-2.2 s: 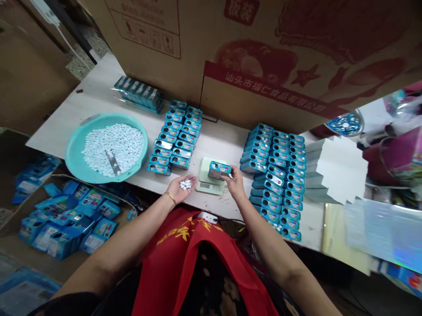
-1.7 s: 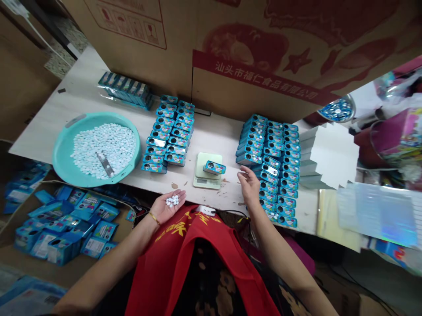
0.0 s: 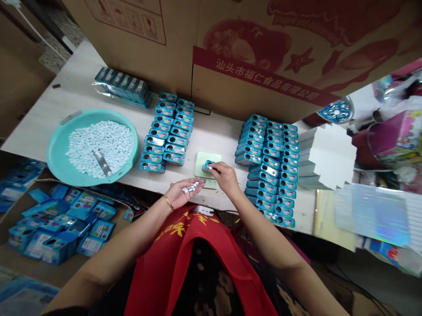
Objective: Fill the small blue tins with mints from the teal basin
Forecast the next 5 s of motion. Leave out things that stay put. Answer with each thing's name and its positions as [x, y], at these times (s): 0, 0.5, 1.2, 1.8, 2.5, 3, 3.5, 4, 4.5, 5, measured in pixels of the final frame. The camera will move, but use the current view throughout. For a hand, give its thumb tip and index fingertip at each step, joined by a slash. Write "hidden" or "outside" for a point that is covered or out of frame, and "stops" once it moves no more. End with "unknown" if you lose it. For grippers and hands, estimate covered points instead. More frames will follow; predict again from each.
small blue tin: [210, 166] [210, 166] [209, 167] [169, 165] stops
small blue tin: [247, 160] [247, 160] [247, 160] [247, 160] [232, 165] [213, 170] stops
handful of white mints: [190, 188] [175, 203] [184, 198] [167, 187] [177, 196] [174, 201] [171, 200] [172, 198] [188, 185] [182, 188]
left hand: [194, 186]/[199, 180] [179, 200]/[183, 193] [187, 190]/[191, 192] [169, 181]/[172, 180] [181, 190]/[184, 188] [178, 194]/[181, 192] [173, 194]/[177, 191] [175, 192]/[178, 189] [191, 178]/[195, 177] [184, 180]/[187, 181]
right hand: [211, 170]/[207, 168] [236, 177]/[235, 174] [206, 185]/[207, 170] [176, 172]/[173, 164] [237, 168]/[234, 168] [223, 176]/[222, 171] [228, 179]/[228, 168] [223, 173]/[221, 166] [213, 170]/[209, 169] [221, 171]/[220, 162]

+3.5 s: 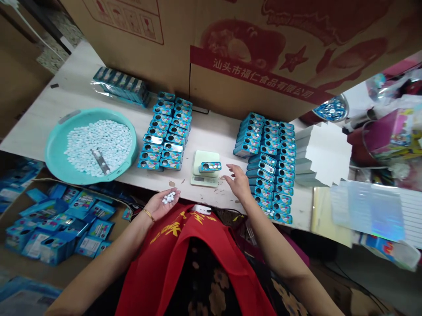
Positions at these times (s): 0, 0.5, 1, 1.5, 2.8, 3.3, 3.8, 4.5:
small blue tin: [210, 167] [210, 167] [209, 166] [209, 166] [195, 174] [199, 175] [208, 166] [208, 166]
handful of white mints: [169, 197] [170, 196] [186, 182] [180, 185] [180, 182] [183, 179] [177, 187] [169, 196]
left hand: [171, 191]/[175, 188] [173, 189]/[176, 187] [189, 175]/[193, 175] [182, 178]/[185, 178] [181, 173]/[185, 173] [184, 170]/[188, 169] [179, 179]/[182, 177] [171, 191]/[175, 185]
right hand: [226, 176]/[225, 165] [220, 170]/[218, 163] [211, 168]/[207, 167] [219, 168]/[218, 159] [206, 178]/[202, 167] [209, 179]/[204, 169] [211, 170]/[211, 162] [236, 166]/[235, 162]

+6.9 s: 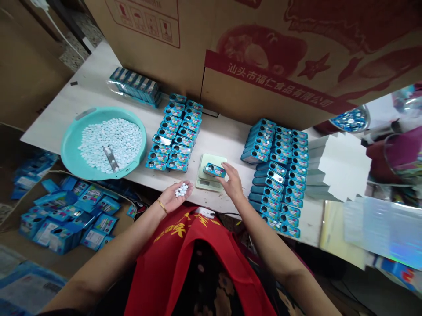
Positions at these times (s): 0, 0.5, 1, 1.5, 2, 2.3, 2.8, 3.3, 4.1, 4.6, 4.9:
small blue tin: [215, 170] [215, 170] [215, 170] [215, 170] [215, 170] [215, 170] [175, 173] stops
small blue tin: [254, 157] [254, 157] [254, 157] [254, 157] [254, 157] [254, 157] [254, 157] [252, 156] [215, 169] stops
handful of white mints: [181, 190] [183, 210] [184, 213] [186, 212] [172, 198] [131, 164] [138, 178] [160, 194] [177, 204] [178, 205] [189, 202]
left hand: [183, 183]/[187, 182] [188, 207]/[191, 202] [190, 211]/[195, 205] [192, 208]/[196, 203] [173, 189]/[175, 188] [131, 157]/[132, 154] [138, 173]/[140, 169] [162, 187]/[164, 185] [181, 197]/[184, 196] [181, 199]/[184, 195] [193, 198]/[196, 193]
right hand: [217, 177]/[219, 166] [190, 208]/[186, 204] [193, 211]/[190, 208] [193, 211]/[188, 207] [221, 180]/[226, 168] [219, 177]/[220, 168] [182, 180]/[180, 169] [253, 158]/[254, 157] [200, 207]/[198, 202] [230, 184]/[230, 180] [200, 202]/[196, 191]

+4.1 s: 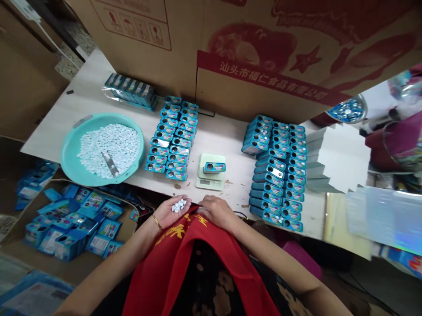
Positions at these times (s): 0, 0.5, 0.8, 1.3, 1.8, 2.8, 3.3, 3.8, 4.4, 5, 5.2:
small blue tin: [214, 168] [214, 168] [214, 168] [214, 168] [214, 168] [214, 168] [214, 168] [214, 168] [214, 168] [214, 162] [217, 129]
handful of white mints: [179, 205] [179, 206] [190, 202] [197, 188] [189, 189] [185, 207] [179, 207] [177, 204] [191, 196] [177, 197] [166, 202]
left hand: [182, 198]/[185, 196] [182, 200]/[185, 196] [193, 198]/[197, 193] [202, 184]/[206, 176] [192, 186]/[196, 178] [190, 201]/[194, 198] [184, 200]/[187, 197] [180, 199]/[184, 194] [197, 195]/[201, 186] [182, 192]/[185, 184] [172, 196]/[172, 189]
right hand: [201, 206]/[199, 202] [229, 182]/[230, 179] [201, 202]/[197, 191] [207, 184]/[201, 180] [214, 168]/[209, 166] [216, 168]/[211, 167] [237, 178]/[238, 171] [220, 175]/[223, 159] [195, 193]/[192, 192] [217, 164]/[215, 154] [219, 131]/[220, 125]

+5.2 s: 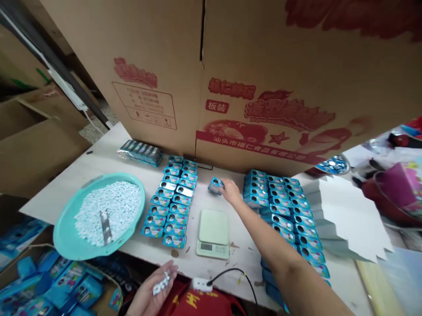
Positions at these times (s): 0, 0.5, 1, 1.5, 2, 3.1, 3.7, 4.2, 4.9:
small blue tin: [217, 186] [206, 170] stops
small blue tin: [256, 201] [256, 201] [237, 213] [221, 231] stops
handful of white mints: [161, 284] [159, 287] [176, 284] [187, 282] [188, 291] [185, 292] [190, 303] [196, 288] [200, 255]
left hand: [169, 276]/[170, 261] [167, 278]/[167, 263] [182, 275]/[186, 263] [192, 274]/[197, 260] [193, 288]/[202, 271] [191, 287]/[198, 270] [199, 304]/[207, 277] [205, 283]/[210, 272] [206, 249]/[213, 240]
right hand: [219, 189]/[219, 182] [235, 191]/[232, 185] [244, 219]/[242, 221] [198, 279]/[193, 268] [197, 291]/[192, 285] [245, 252]/[241, 247] [199, 300]/[194, 298] [202, 287]/[199, 281] [220, 236]/[215, 233]

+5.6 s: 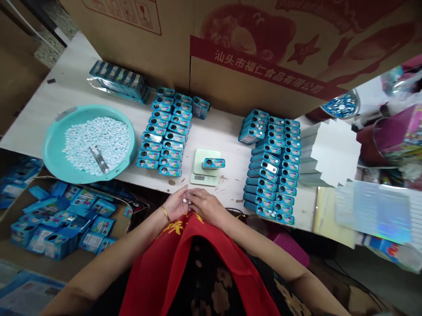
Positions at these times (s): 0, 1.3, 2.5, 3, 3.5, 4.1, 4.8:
small blue tin: [213, 163] [213, 163] [213, 163] [213, 163] [213, 163] [213, 163] [200, 123]
handful of white mints: [186, 201] [181, 192] hidden hidden hidden hidden hidden
handful of white mints: hidden hidden hidden hidden hidden [183, 199] [164, 197]
left hand: [189, 187]/[199, 188] [185, 185]/[192, 185] [135, 153]/[130, 146] unknown
right hand: [192, 203]/[186, 199] [219, 162]/[215, 160] [211, 163]/[207, 159] [233, 175]/[228, 171] [210, 185]/[204, 182] [191, 203]/[187, 201] [206, 126]/[204, 118]

